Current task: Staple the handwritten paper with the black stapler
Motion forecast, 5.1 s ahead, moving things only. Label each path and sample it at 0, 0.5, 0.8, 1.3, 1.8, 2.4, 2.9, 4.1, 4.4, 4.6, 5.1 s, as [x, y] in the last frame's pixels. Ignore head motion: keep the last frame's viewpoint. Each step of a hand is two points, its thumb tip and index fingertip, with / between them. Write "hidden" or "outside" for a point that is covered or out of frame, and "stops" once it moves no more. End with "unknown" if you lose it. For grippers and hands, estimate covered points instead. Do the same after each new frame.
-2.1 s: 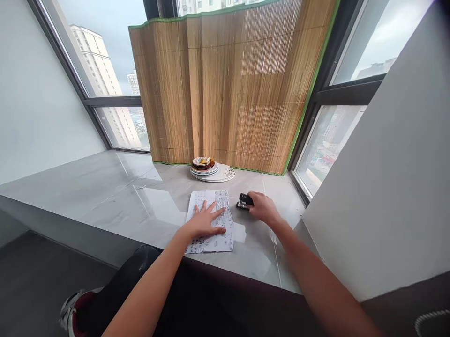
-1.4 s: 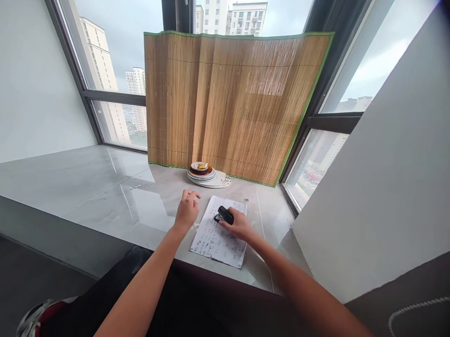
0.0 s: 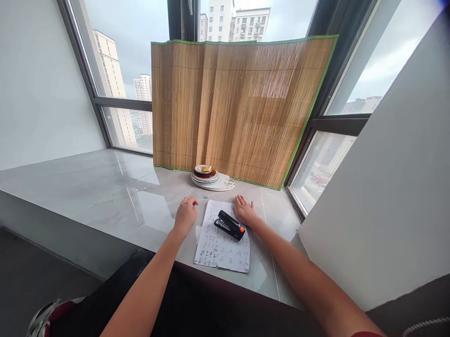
black stapler: [230, 226] [230, 226] [228, 225] [225, 222] [227, 222] [226, 222] [227, 222] [229, 211] [233, 213] [229, 219] [230, 222]
small strip of staples: hidden hidden hidden hidden hidden hidden hidden hidden [201, 204] [206, 204] [220, 218]
left hand: [190, 207]/[198, 206] [207, 223]/[216, 218] [207, 223]/[216, 219] [207, 226]/[215, 217] [210, 231]/[215, 217] [210, 231]/[215, 220] [211, 230]/[214, 221] [208, 211]/[213, 207] [202, 205]/[206, 203] [206, 204]/[208, 202] [225, 223]/[227, 215]
right hand: [234, 206]/[235, 198] [233, 206]/[231, 209] [229, 232]/[228, 223] [227, 223]/[225, 213] [245, 212]/[245, 223] [242, 215]/[248, 221] [238, 210]/[241, 219] [235, 218]/[227, 216] [232, 217]/[234, 212] [227, 223]/[229, 217] [220, 229]/[220, 218]

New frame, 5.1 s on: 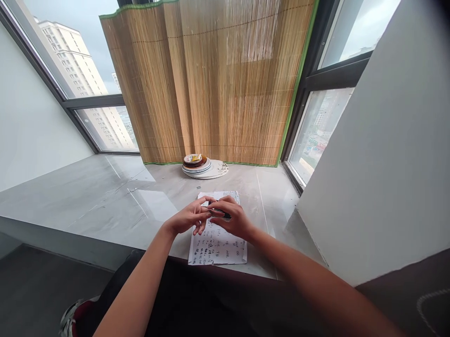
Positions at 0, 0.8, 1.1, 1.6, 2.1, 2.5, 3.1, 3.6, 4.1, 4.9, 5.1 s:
small strip of staples: [198, 186] [198, 186] [198, 186] [198, 186] [196, 188] [194, 190] [192, 193] [202, 200] [207, 203] hidden hidden
small strip of staples: [210, 208] hidden hidden hidden hidden hidden hidden [244, 189] stops
left hand: [212, 213]/[217, 203] [194, 190]/[196, 193] [202, 196]/[204, 189] [197, 194]/[200, 189] [196, 193]/[200, 191] [195, 194]/[199, 193] [189, 189]/[194, 195] [203, 203]/[204, 202] [207, 208]/[209, 205] stops
right hand: [210, 219]/[208, 208] [246, 194]/[245, 192] [248, 194]/[246, 194] [252, 194]/[246, 191] [252, 195]/[246, 191] [252, 195]/[246, 190] [218, 213]/[213, 199] [220, 209]/[216, 198] stops

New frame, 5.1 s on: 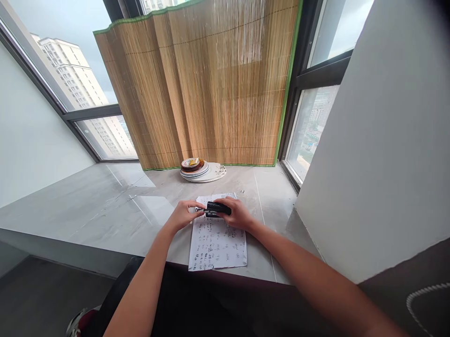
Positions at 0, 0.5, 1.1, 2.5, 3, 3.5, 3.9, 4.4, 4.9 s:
black stapler: [219, 209] [220, 208] [223, 205] [216, 214] [205, 221] [174, 232] stops
left hand: [204, 212]/[206, 208] [202, 211]/[203, 208] [198, 209]/[199, 207] [206, 215]/[209, 213] [193, 202]/[196, 201] [183, 199]/[189, 198] [176, 200]/[183, 197] [171, 201]/[176, 197] [196, 210]/[204, 203]
right hand: [218, 214]/[213, 203] [219, 212]/[215, 202] [221, 210]/[217, 200] [215, 219]/[211, 208] [211, 226]/[207, 215] [242, 197]/[241, 194] [207, 201]/[209, 190] [198, 201]/[202, 189] [216, 200]/[216, 191]

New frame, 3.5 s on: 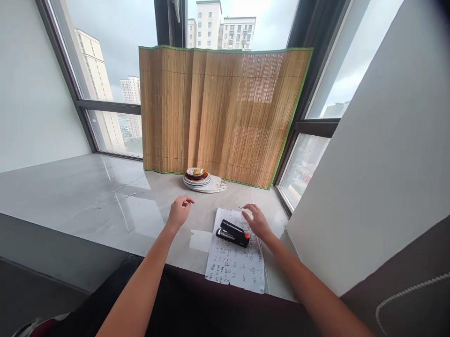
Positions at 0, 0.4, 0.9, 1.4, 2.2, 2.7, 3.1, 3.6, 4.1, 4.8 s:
black stapler: [233, 234] [233, 234] [233, 234] [233, 234] [216, 223] [218, 224] [218, 224] [218, 223] [220, 215] [217, 218]
left hand: [189, 204]/[194, 204] [181, 204]/[188, 202] [176, 204]/[181, 201] [197, 217]/[205, 212] [195, 220]/[205, 214] [196, 219]/[203, 214] [196, 220]/[204, 214] [189, 223]/[202, 214] [192, 205]/[197, 204] [205, 216]/[208, 215]
right hand: [243, 211]/[242, 209] [207, 211]/[210, 201] [199, 209]/[203, 199] [216, 211]/[216, 203] [217, 228]/[216, 220] [235, 214]/[238, 222] [232, 217]/[241, 221] [228, 213]/[231, 221] [225, 217]/[220, 213] [221, 222]/[213, 221]

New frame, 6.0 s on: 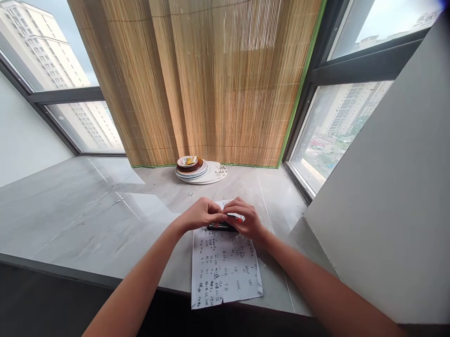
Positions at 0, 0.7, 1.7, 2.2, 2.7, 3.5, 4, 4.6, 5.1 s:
black stapler: [225, 224] [225, 224] [225, 224] [227, 210] [226, 211] [224, 210] [224, 210] [226, 209] [221, 212]
small strip of staples: [229, 205] [250, 197] stops
small strip of staples: [193, 195] [193, 195] [194, 194] [198, 194] [208, 198] hidden hidden hidden hidden
left hand: [230, 220]/[221, 227] [190, 194]/[194, 191] [195, 196]/[195, 195] [199, 193]/[199, 192] [208, 197]/[211, 195] [212, 212]/[215, 199] [214, 214]/[215, 210] [207, 212]/[209, 211] [212, 213]/[212, 210]
right hand: [225, 218]/[222, 216] [251, 195]/[249, 195] [231, 211]/[229, 206] [226, 215]/[224, 206] [226, 215]/[224, 206] [227, 215]/[225, 206] [226, 215]/[225, 207] [227, 213]/[225, 205] [221, 220]/[218, 212]

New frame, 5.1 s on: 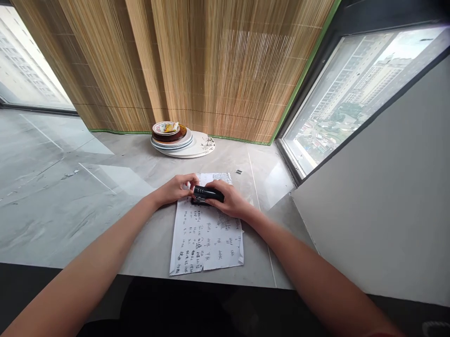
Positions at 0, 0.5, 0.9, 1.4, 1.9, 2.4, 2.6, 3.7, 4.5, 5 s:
black stapler: [208, 196] [152, 214] [152, 214] [152, 214] [152, 214] [230, 201] [234, 216] [210, 217] [204, 217] [205, 221]
left hand: [196, 191]/[196, 188] [160, 155]/[158, 167] [137, 153]/[136, 169] [142, 156]/[138, 170] [191, 188]/[196, 185] [194, 188]/[198, 186] [214, 223]/[230, 210] [221, 243]/[241, 216] [223, 244]/[242, 215] [222, 242]/[240, 209]
right hand: [206, 199]/[203, 190] [231, 174]/[231, 171] [191, 180]/[190, 168] [207, 181]/[207, 168] [216, 177]/[210, 171] [247, 197]/[242, 188] [250, 216]/[243, 203] [240, 227]/[229, 217] [239, 226]/[225, 218] [238, 227]/[222, 219]

